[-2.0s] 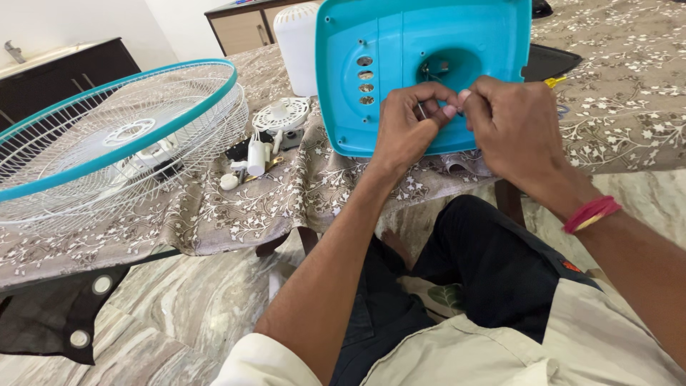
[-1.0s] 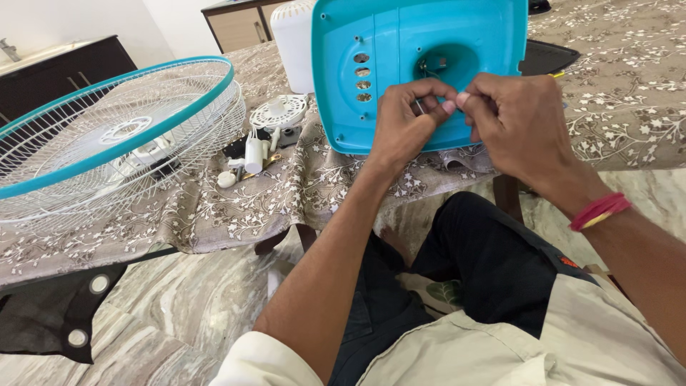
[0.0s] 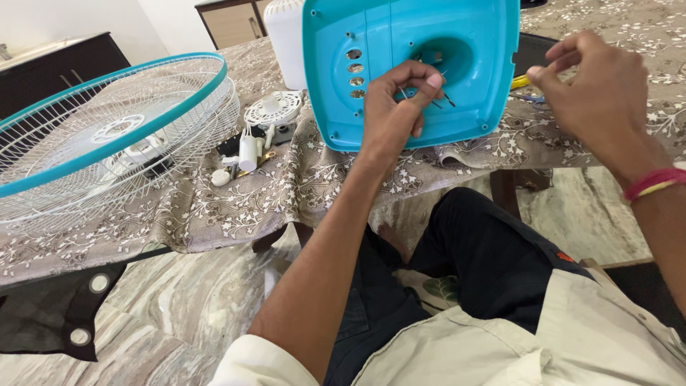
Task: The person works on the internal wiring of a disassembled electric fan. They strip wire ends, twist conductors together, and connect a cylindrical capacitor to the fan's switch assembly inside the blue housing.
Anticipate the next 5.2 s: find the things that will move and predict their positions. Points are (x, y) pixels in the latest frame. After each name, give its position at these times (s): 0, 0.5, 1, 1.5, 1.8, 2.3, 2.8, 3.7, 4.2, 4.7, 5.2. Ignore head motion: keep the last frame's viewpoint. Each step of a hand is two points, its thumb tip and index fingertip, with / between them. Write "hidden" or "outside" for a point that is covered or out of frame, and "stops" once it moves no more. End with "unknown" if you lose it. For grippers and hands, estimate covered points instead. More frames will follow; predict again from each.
white cylindrical capacitor: (248, 152) (248, 152) (248, 152) (291, 133) (319, 121) (368, 100) (382, 118) hidden hidden hidden (412, 132)
bunch of thin fan wires: (433, 94) (428, 84) (416, 90) (406, 103) (401, 105) (405, 100) (419, 74) (416, 78) (421, 77) (416, 79) (415, 77)
left hand: (439, 78)/(440, 79) (422, 70)/(421, 68) (409, 67)/(410, 65) (244, 116)/(238, 120) (245, 151)/(246, 147) (362, 94)/(369, 94) (405, 95)/(392, 108) (407, 88)/(396, 99) (413, 75)/(408, 85) (411, 82)/(399, 85) (409, 88)/(411, 95)
right hand: (535, 66)/(554, 58) (459, 81)/(459, 56) (407, 76)/(407, 65) (404, 82)/(407, 77) (400, 91)/(403, 83) (414, 93)/(410, 83) (411, 91)/(413, 92) (421, 91)/(422, 103) (425, 77)/(419, 97) (422, 73)/(422, 83) (420, 78)/(419, 84)

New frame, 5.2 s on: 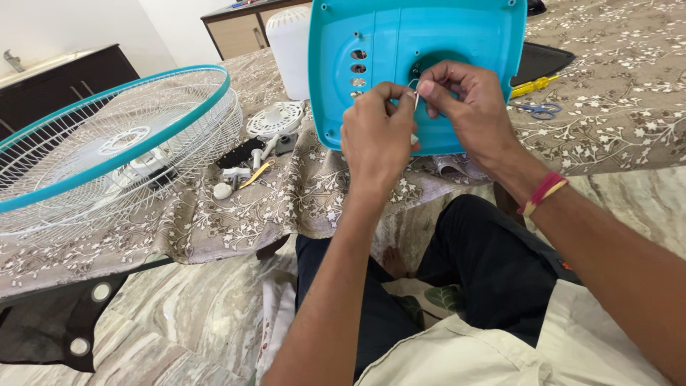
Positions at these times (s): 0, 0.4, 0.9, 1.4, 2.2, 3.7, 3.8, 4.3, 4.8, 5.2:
white cylindrical capacitor: (413, 139) (395, 146) (405, 144) (415, 142) hidden hidden hidden hidden hidden hidden
left hand: (409, 96)/(411, 103) (411, 90)/(423, 105) (412, 88)/(403, 94) (414, 88)/(409, 95) (410, 92)/(397, 96) (417, 88)/(400, 97) (414, 85)/(398, 93) (413, 87)/(397, 89) (420, 94)/(401, 98) (396, 61)/(380, 64)
right hand: (420, 86)/(420, 92) (424, 83)/(418, 87) (423, 79)/(420, 94) (422, 84)/(418, 90) (421, 83)/(418, 100) (419, 86)/(416, 98) (419, 86)/(413, 98) (418, 98)/(416, 105) (429, 99)/(426, 107) (440, 92)/(431, 94)

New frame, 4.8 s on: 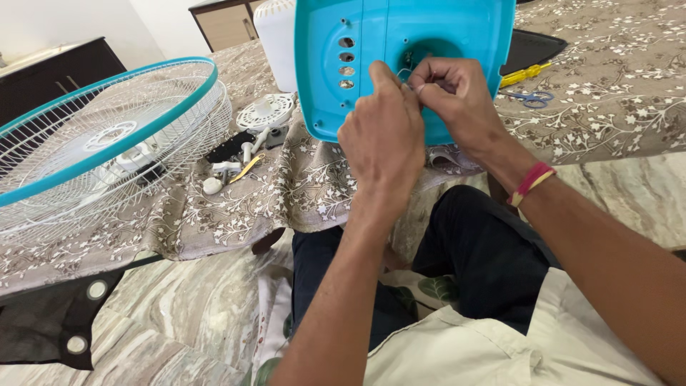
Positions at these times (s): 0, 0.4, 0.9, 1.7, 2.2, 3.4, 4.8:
left hand: (409, 85)/(390, 88) (384, 50)/(368, 53) (387, 61)/(373, 63) (383, 74)/(366, 81) (391, 77)/(375, 87) (368, 53)/(367, 62) (403, 63)/(399, 59)
right hand: (419, 89)/(416, 98) (429, 82)/(421, 84) (415, 78)/(417, 89) (402, 93)/(406, 95) (413, 83)/(408, 80) (420, 68)/(424, 83) (412, 71)/(408, 73)

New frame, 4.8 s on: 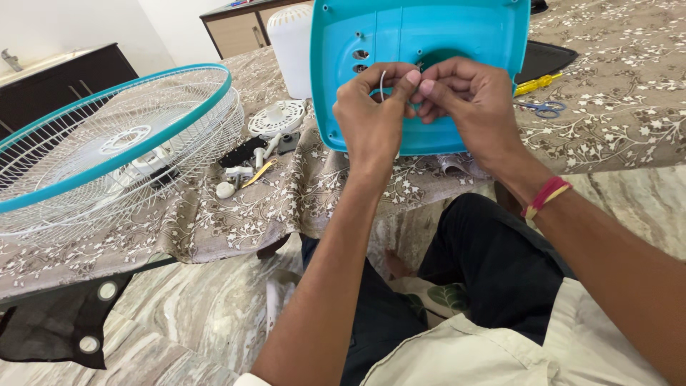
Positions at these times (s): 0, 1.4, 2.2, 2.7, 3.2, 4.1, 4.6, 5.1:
white cylindrical capacitor: hidden (389, 144) (394, 144) (405, 145) (417, 145) stops
bunch of thin fan wires: (419, 77) (425, 87) (426, 89) (433, 92) (437, 88) (434, 79) (427, 83) (424, 84)
left hand: (416, 73)/(412, 69) (419, 79)/(421, 84) (431, 93)/(423, 95) (423, 87)/(427, 82) (431, 86)/(429, 83) (429, 84)/(427, 86) (418, 84)/(421, 86) (421, 84)/(419, 88)
right hand: (424, 81)/(420, 83) (433, 76)/(415, 76) (440, 85)/(446, 76) (447, 79)/(442, 95) (446, 79)/(438, 92) (441, 73)/(434, 83) (436, 75)/(436, 81) (433, 86)/(433, 78)

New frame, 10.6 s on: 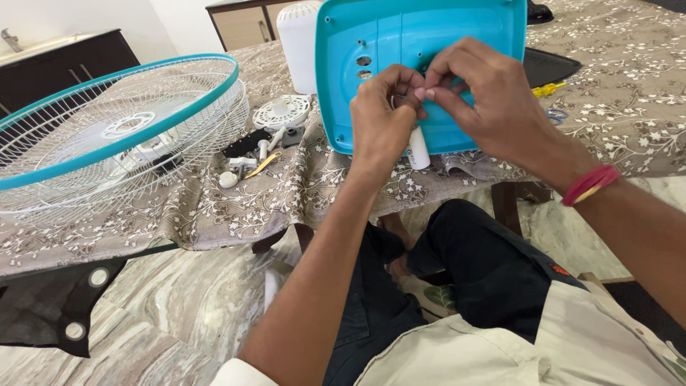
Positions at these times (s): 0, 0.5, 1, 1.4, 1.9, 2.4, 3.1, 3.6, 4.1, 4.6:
white cylindrical capacitor: (417, 148) (416, 148) (415, 152) (411, 154) (403, 151) (402, 164) (402, 151) (408, 149) stops
left hand: (423, 88)/(424, 86) (423, 93)/(423, 89) (422, 97)/(411, 73) (413, 98)/(410, 76) (413, 91)/(402, 72) (415, 101)/(414, 74) (412, 93)/(404, 70) (418, 92)/(411, 68) stops
right hand: (430, 95)/(434, 80) (435, 90)/(435, 78) (439, 89)/(438, 93) (438, 81)/(433, 101) (429, 96)/(427, 87) (435, 102)/(436, 109) (427, 97)/(430, 84) (440, 76)/(442, 101) (427, 97)/(437, 87) (441, 79)/(447, 87)

